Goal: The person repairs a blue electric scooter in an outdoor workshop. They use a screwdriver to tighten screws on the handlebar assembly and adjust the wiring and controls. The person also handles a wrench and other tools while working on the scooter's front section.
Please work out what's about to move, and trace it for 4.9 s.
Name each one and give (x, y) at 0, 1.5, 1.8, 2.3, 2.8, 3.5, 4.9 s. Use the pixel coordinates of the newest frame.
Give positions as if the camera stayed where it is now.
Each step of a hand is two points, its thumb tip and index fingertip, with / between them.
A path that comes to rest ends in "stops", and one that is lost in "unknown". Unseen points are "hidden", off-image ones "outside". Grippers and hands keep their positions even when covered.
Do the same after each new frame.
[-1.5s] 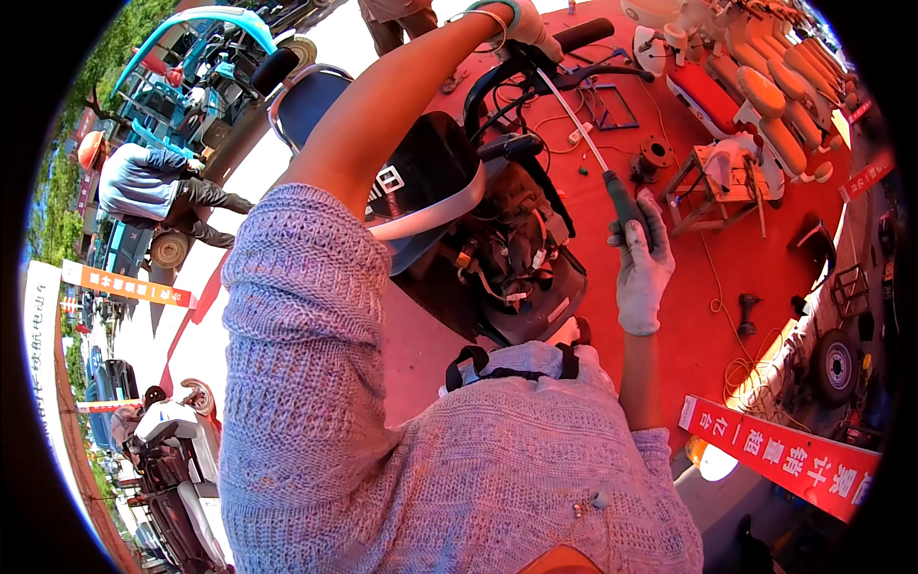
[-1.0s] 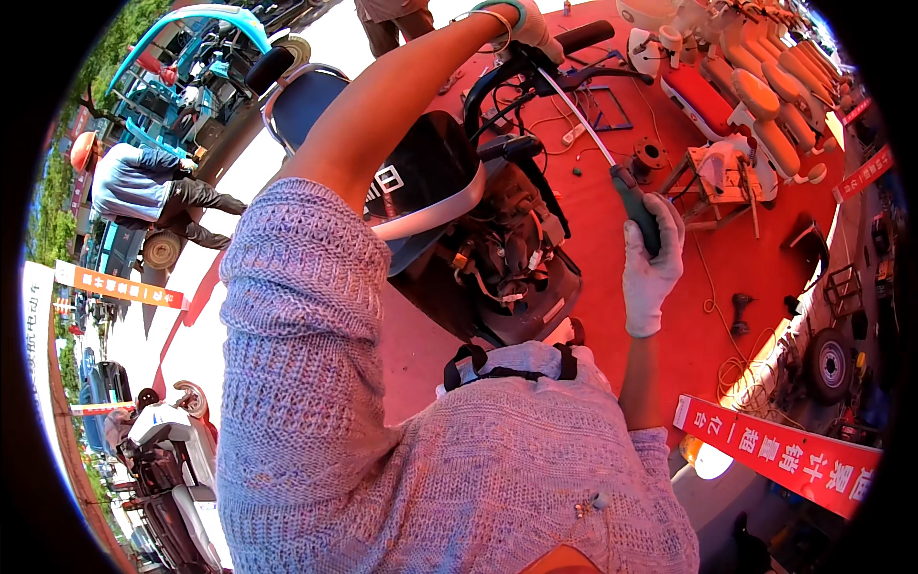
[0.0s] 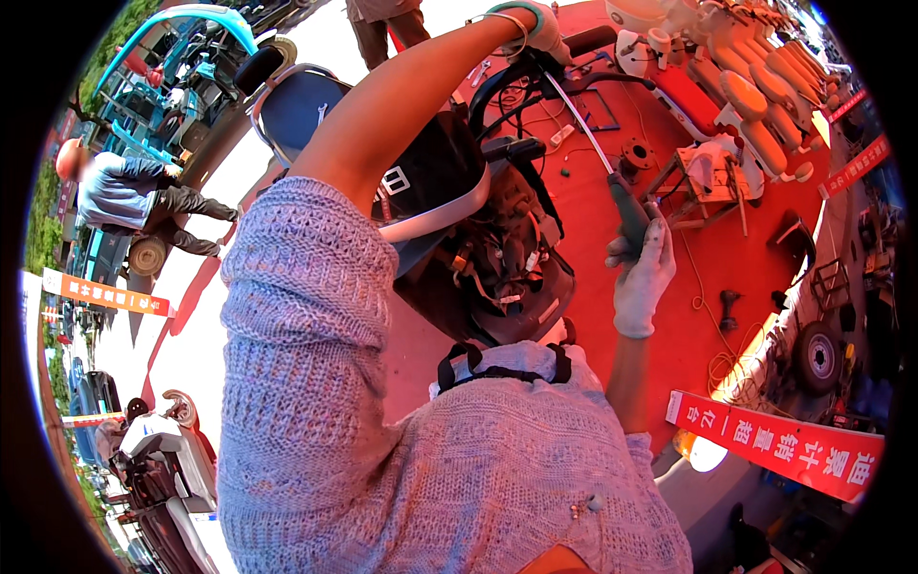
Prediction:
left hand: (569, 66)/(543, 49) (559, 68)/(523, 47) (560, 65)/(530, 47) (559, 65)/(529, 50) (561, 65)/(523, 50) (572, 68)/(532, 48) (579, 70)/(561, 53)
right hand: (648, 223)/(646, 207) (661, 213)/(673, 193) (652, 216)/(653, 200) (648, 219)/(654, 204) (621, 217)/(647, 199) (651, 201)/(623, 217) (667, 211)/(660, 199)

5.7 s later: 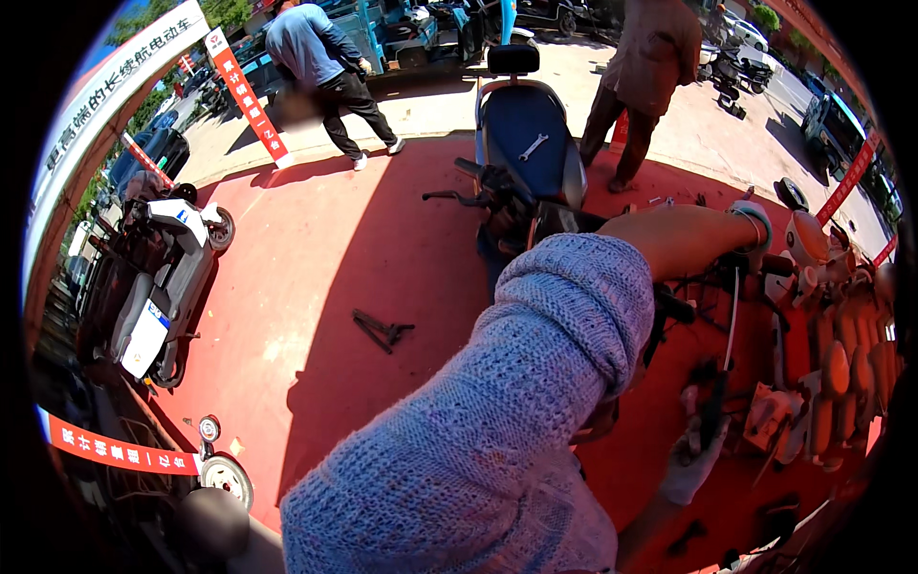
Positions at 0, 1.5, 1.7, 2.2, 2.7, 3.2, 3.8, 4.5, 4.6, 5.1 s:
long screwdriver with dark green handle: (727, 364) (707, 363) (710, 363) (718, 366) (727, 364) stops
left hand: (749, 275)/(745, 248) (744, 278)/(729, 242) (745, 276)/(729, 237) (744, 276)/(730, 236) (746, 277)/(735, 248) (750, 280)/(745, 250) stops
right hand: (717, 428)/(717, 405) (689, 404)/(691, 395) (691, 396)/(707, 397) (720, 419)/(716, 397) (724, 423)/(718, 403) (733, 420)/(734, 404) (727, 426)/(727, 405) (728, 422)/(714, 409) (724, 420)/(712, 408) (724, 416)/(723, 406)

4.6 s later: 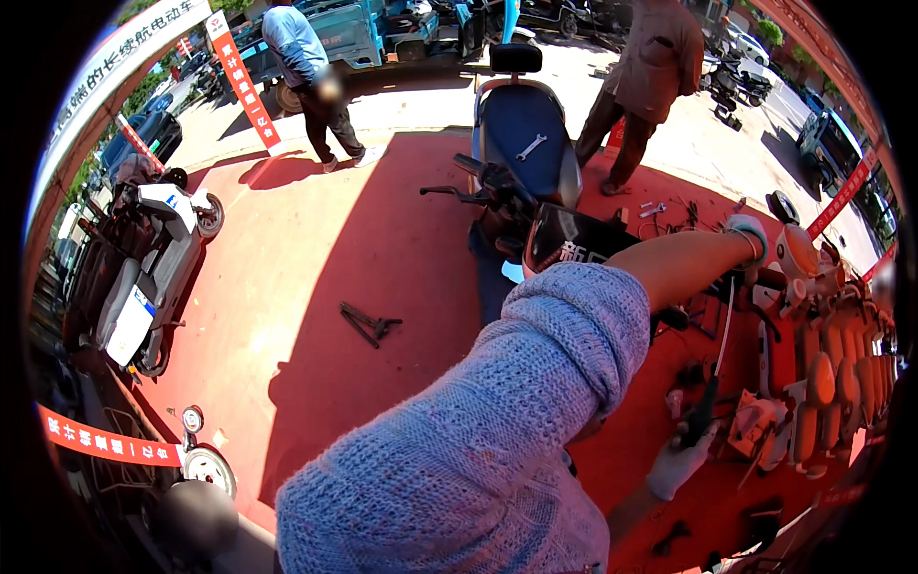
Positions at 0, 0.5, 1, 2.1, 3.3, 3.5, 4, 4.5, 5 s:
left hand: (744, 286)/(739, 263) (746, 286)/(744, 262) (744, 288)/(739, 262) (740, 290)/(731, 258) (742, 285)/(727, 249) (739, 285)/(726, 249) (739, 289)/(729, 253) (737, 285)/(723, 252) (735, 286)/(719, 252)
right hand: (715, 426)/(703, 414) (715, 422)/(714, 413) (717, 418)/(702, 401) (699, 406)/(700, 395) (709, 410)/(699, 401) (711, 405)/(694, 399) (702, 404)/(704, 395) (688, 404)/(700, 399) (700, 406)/(696, 396)

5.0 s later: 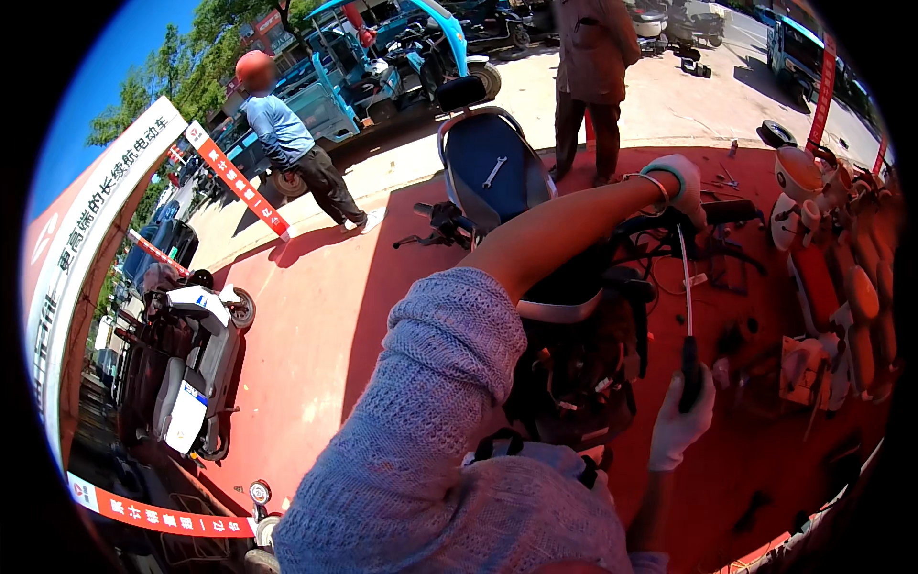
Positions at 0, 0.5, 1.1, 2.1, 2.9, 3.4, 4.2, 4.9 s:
long screwdriver with dark green handle: (690, 333) (692, 335) (683, 329) (685, 329) (689, 328) (695, 349) (744, 521) (767, 522)
left hand: (698, 233)/(671, 206) (706, 233)/(686, 203) (702, 229)/(677, 195) (701, 231)/(678, 194) (704, 230)/(677, 194) (706, 229)/(683, 195) (822, 343)/(821, 331) (797, 381)/(794, 379)
right hand: (689, 374)/(686, 364) (684, 377)/(701, 368) (677, 372)/(682, 368) (700, 369)/(680, 365) (710, 369)/(679, 371) (688, 391)/(693, 384) (743, 534)/(729, 534) (769, 533)/(759, 528)

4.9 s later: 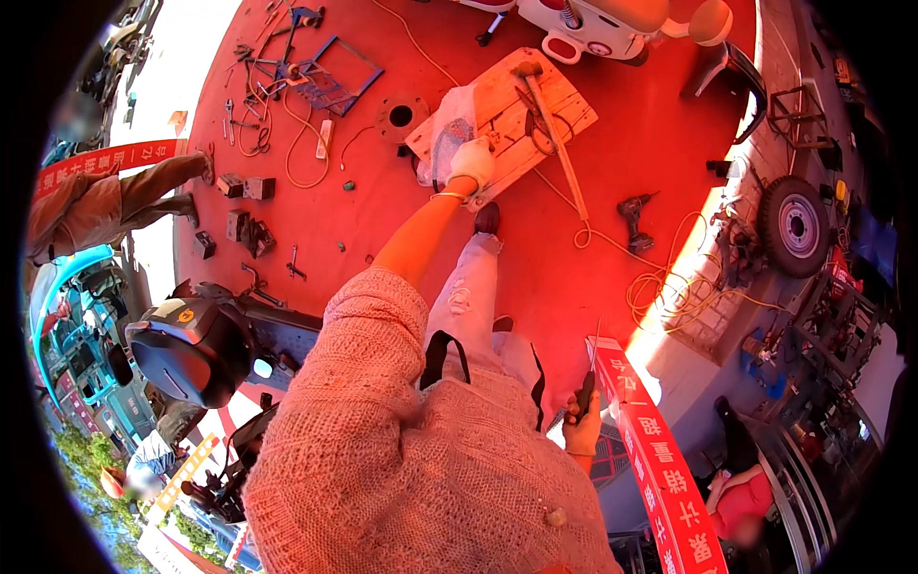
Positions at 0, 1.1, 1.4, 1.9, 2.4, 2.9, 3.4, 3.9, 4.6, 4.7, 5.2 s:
long screwdriver with dark green handle: (591, 373) (592, 307) (547, 320) (383, 466) (348, 511) (344, 504) (338, 516) (303, 504) (288, 502) (287, 502) (276, 504)
small metal screw: hidden hidden hidden hidden (299, 519) (287, 513) (273, 502) (229, 476) hidden hidden hidden
left hand: (491, 151)/(488, 149) (467, 230)/(470, 221) (432, 378)/(438, 364) (362, 488)/(363, 480) (306, 525)/(303, 518) (281, 515)/(282, 509) (264, 503)/(269, 498) (231, 478)/(233, 475) (222, 472)/(218, 471) (222, 472)/(218, 472) (221, 484)/(220, 482)
right hand: (602, 391)/(582, 389) (612, 326)/(593, 332) (565, 328)/(559, 333) (404, 471)/(416, 468) (363, 519)/(366, 512) (360, 515)/(360, 506) (354, 531)/(354, 518) (325, 520)/(322, 506) (309, 520)/(311, 508) (308, 521)/(310, 508) (299, 522)/(298, 510)

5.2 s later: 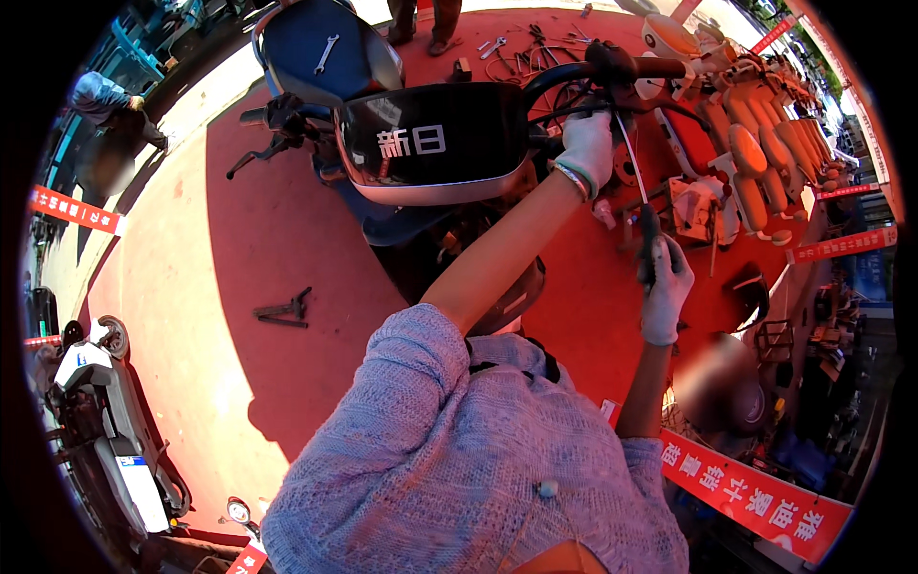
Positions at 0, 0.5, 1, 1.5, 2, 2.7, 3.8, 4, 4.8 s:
left hand: (609, 108)/(614, 106) (669, 80)/(649, 59) (645, 101)/(633, 105) (640, 98)/(636, 86) (633, 97)/(624, 87) (645, 103)/(631, 91) (649, 99)/(633, 85) (640, 97)/(633, 79) (649, 102)/(635, 98)
right hand: (661, 241)/(651, 233) (669, 241)/(664, 232) (670, 245)/(684, 234) (666, 261)/(678, 248) (675, 262)/(676, 244) (681, 260)/(680, 246) (663, 268)/(659, 250) (667, 263)/(663, 244) (666, 271)/(674, 266)

